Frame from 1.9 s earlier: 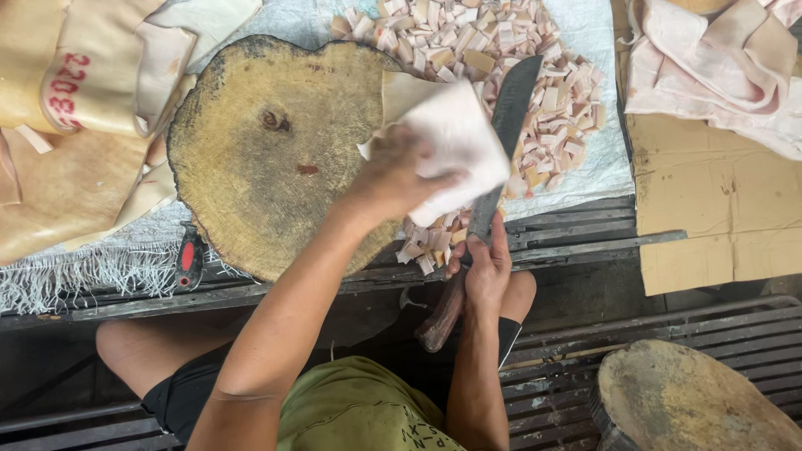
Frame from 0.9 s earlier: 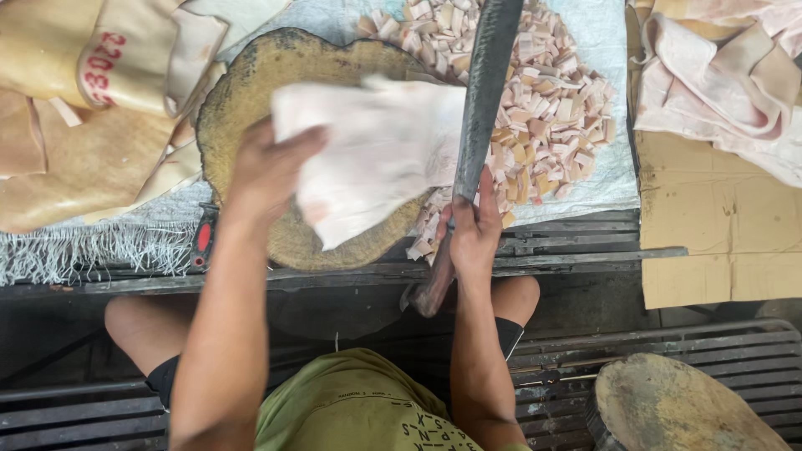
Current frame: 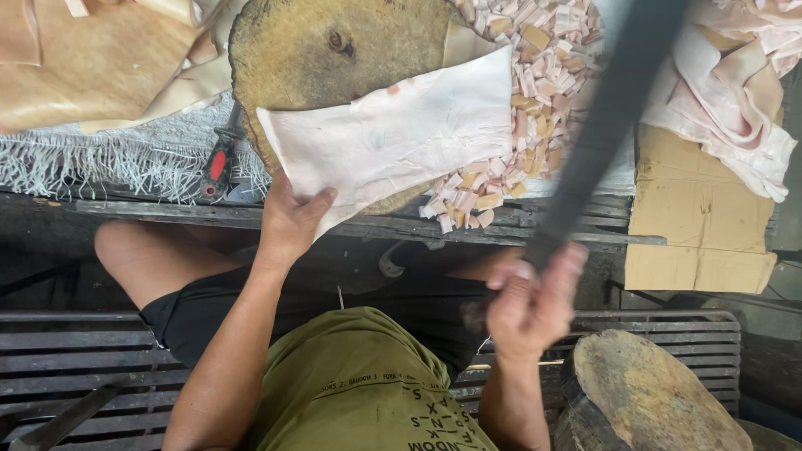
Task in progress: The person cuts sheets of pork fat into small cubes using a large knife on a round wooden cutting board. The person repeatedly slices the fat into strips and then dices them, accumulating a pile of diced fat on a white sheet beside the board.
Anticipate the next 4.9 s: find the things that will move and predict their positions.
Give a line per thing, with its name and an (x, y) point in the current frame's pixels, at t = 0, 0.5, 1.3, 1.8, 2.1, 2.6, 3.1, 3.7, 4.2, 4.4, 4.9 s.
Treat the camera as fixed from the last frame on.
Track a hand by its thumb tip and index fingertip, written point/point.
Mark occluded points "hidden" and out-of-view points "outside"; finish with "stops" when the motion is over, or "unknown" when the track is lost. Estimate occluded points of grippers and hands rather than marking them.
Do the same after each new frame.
large knife: (591, 150) (417, 183) (416, 162) (416, 149) (428, 137) (438, 130) (394, 155) (398, 151) (388, 134) (394, 139) (406, 133)
large pork fat sheet: (395, 135) (486, 110) stops
square piece of pork fat: hidden (333, 176) (338, 185) (357, 140) (325, 168) (362, 127) (350, 160) (356, 153) (371, 169) (367, 167) (360, 175)
left hand: (332, 191)/(313, 168) (329, 201)/(317, 179) (335, 218)/(323, 194) (363, 168)/(360, 136) (307, 184)/(287, 153) (348, 155)/(331, 131) (344, 197)/(321, 188) (355, 195)/(332, 183) (360, 204)/(340, 187) (361, 136)/(340, 124) (350, 162)/(343, 149)
right hand: (516, 270)/(560, 256) (443, 280)/(453, 244) (441, 251)/(456, 220) (442, 240)/(451, 201) (444, 231)/(454, 194) (450, 228)/(463, 190) (422, 257)/(430, 217) (432, 257)/(440, 218) (417, 221)/(425, 177) (426, 235)/(431, 190) (426, 215)/(432, 176)

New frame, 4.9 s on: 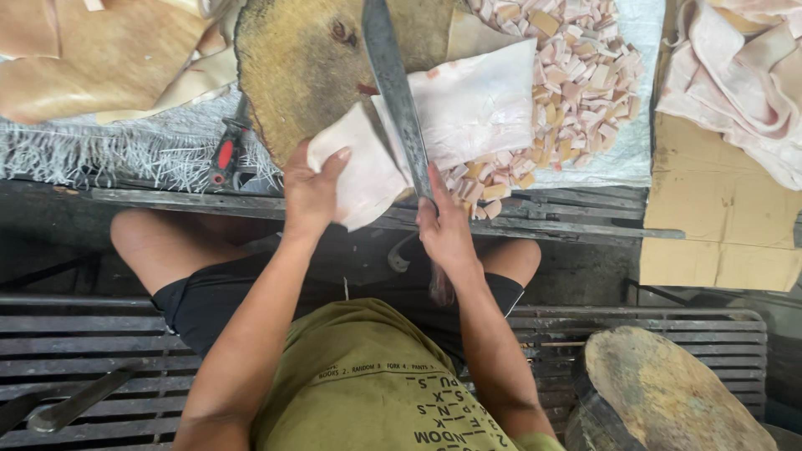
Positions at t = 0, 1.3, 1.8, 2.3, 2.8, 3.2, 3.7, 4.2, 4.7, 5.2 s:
large knife: (406, 125) (434, 138) (387, 149) (381, 152) (475, 119) (395, 159) (374, 150) (380, 153) (396, 145) (461, 119)
square piece of pork fat: (360, 167) (338, 157) (340, 170) (338, 169) (336, 176) (332, 183) (347, 168) (351, 163) (365, 155) (352, 166)
left hand: (349, 154)/(342, 142) (316, 183)/(296, 169) (317, 196)/(318, 198) (318, 202)/(316, 199) (319, 206)/(317, 203) (313, 208)/(311, 205) (337, 184)/(326, 189) (337, 182)/(332, 188) (355, 157)/(342, 162) (337, 179)/(327, 181)
right hand: (426, 207)/(433, 169) (445, 249)/(461, 208) (426, 250)/(433, 209) (421, 248)/(424, 209) (470, 250)/(499, 222) (438, 259)/(440, 217) (415, 250)/(419, 210) (425, 253)/(427, 215) (422, 244)/(432, 204) (460, 244)/(485, 210)

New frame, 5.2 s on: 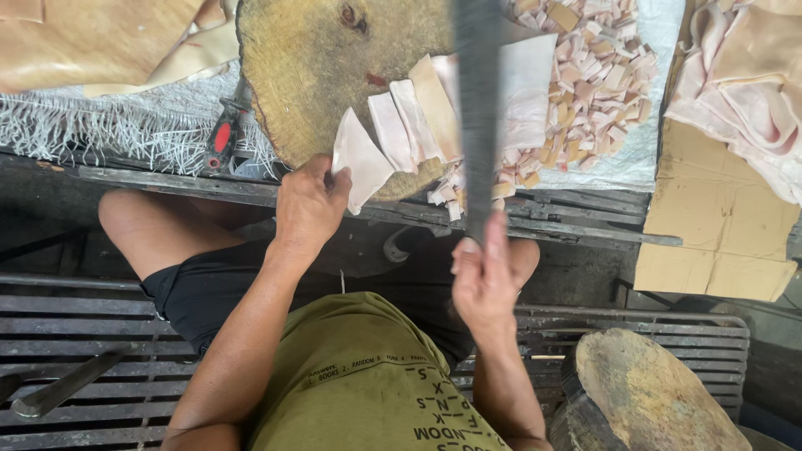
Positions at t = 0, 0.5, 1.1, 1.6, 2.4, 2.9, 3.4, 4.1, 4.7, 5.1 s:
large knife: (479, 119) (418, 148) (391, 143) (387, 130) (387, 110) (400, 128) (423, 169) (491, 150) (503, 147) (499, 161)
square piece of pork fat: (361, 160) (357, 162) (364, 150) (374, 169) (389, 178) (360, 175) (373, 181) hidden hidden hidden
bunch of pork fat strips: (402, 125) (402, 125) (402, 125) (402, 125) (402, 125) (402, 125) (402, 125) (459, 127) (357, 17) (354, 22)
pale pork fat strip: (436, 108) (436, 108) (436, 108) (436, 108) (436, 108) (436, 108) (436, 108) (436, 108) (436, 108) (451, 122)
left hand: (345, 173)/(333, 174) (346, 172)/(327, 168) (350, 187)/(327, 141) (372, 197)/(357, 139) (356, 165)/(374, 157) (328, 181)/(343, 173) (348, 176)/(363, 165) (412, 154)/(447, 126) (382, 61)/(442, 28) (425, 127)/(434, 112)
right hand: (467, 248)/(497, 216) (439, 260)/(456, 221) (422, 257)/(431, 214) (409, 235)/(420, 189) (414, 205)/(422, 163) (429, 248)/(446, 207) (439, 269)/(460, 228) (473, 240)/(495, 208) (478, 239)/(504, 206) (481, 252)/(506, 218)

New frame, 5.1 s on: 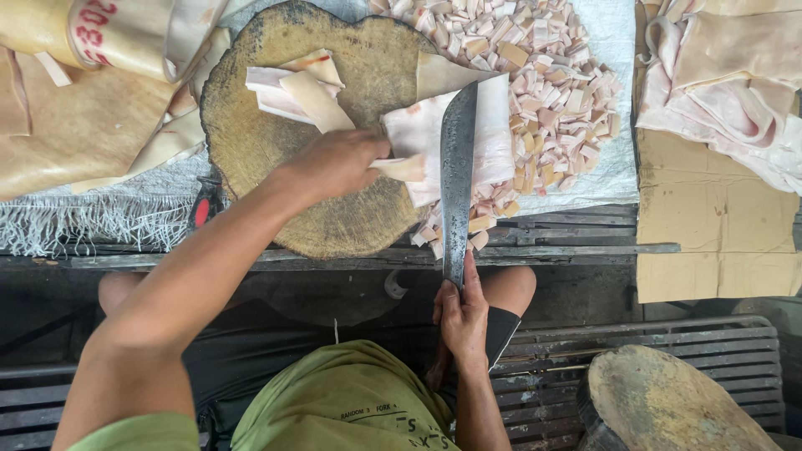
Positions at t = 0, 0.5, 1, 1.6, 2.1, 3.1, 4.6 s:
large knife: (456, 194) (413, 190) (379, 213) (391, 199) (394, 193) (413, 187) (409, 193)
pale pork fat strip: (399, 167) (361, 229) (355, 227) (335, 227) (337, 230) (334, 230) hidden
tan pork fat strip: (318, 104) (318, 104) (318, 104) (318, 104) (318, 104) (318, 104) (345, 148)
left hand: (373, 176)/(381, 159) (343, 255)/(350, 221) (342, 245)/(339, 212) (315, 255)/(310, 223) (323, 260)/(316, 232) (332, 248)/(321, 230) (339, 151)/(342, 139)
right hand: (451, 285)/(471, 248) (431, 294)/(446, 256) (420, 311)/(422, 275) (429, 309)/(436, 273) (427, 312)/(441, 276) (433, 319)/(453, 285) (437, 281)/(444, 245)

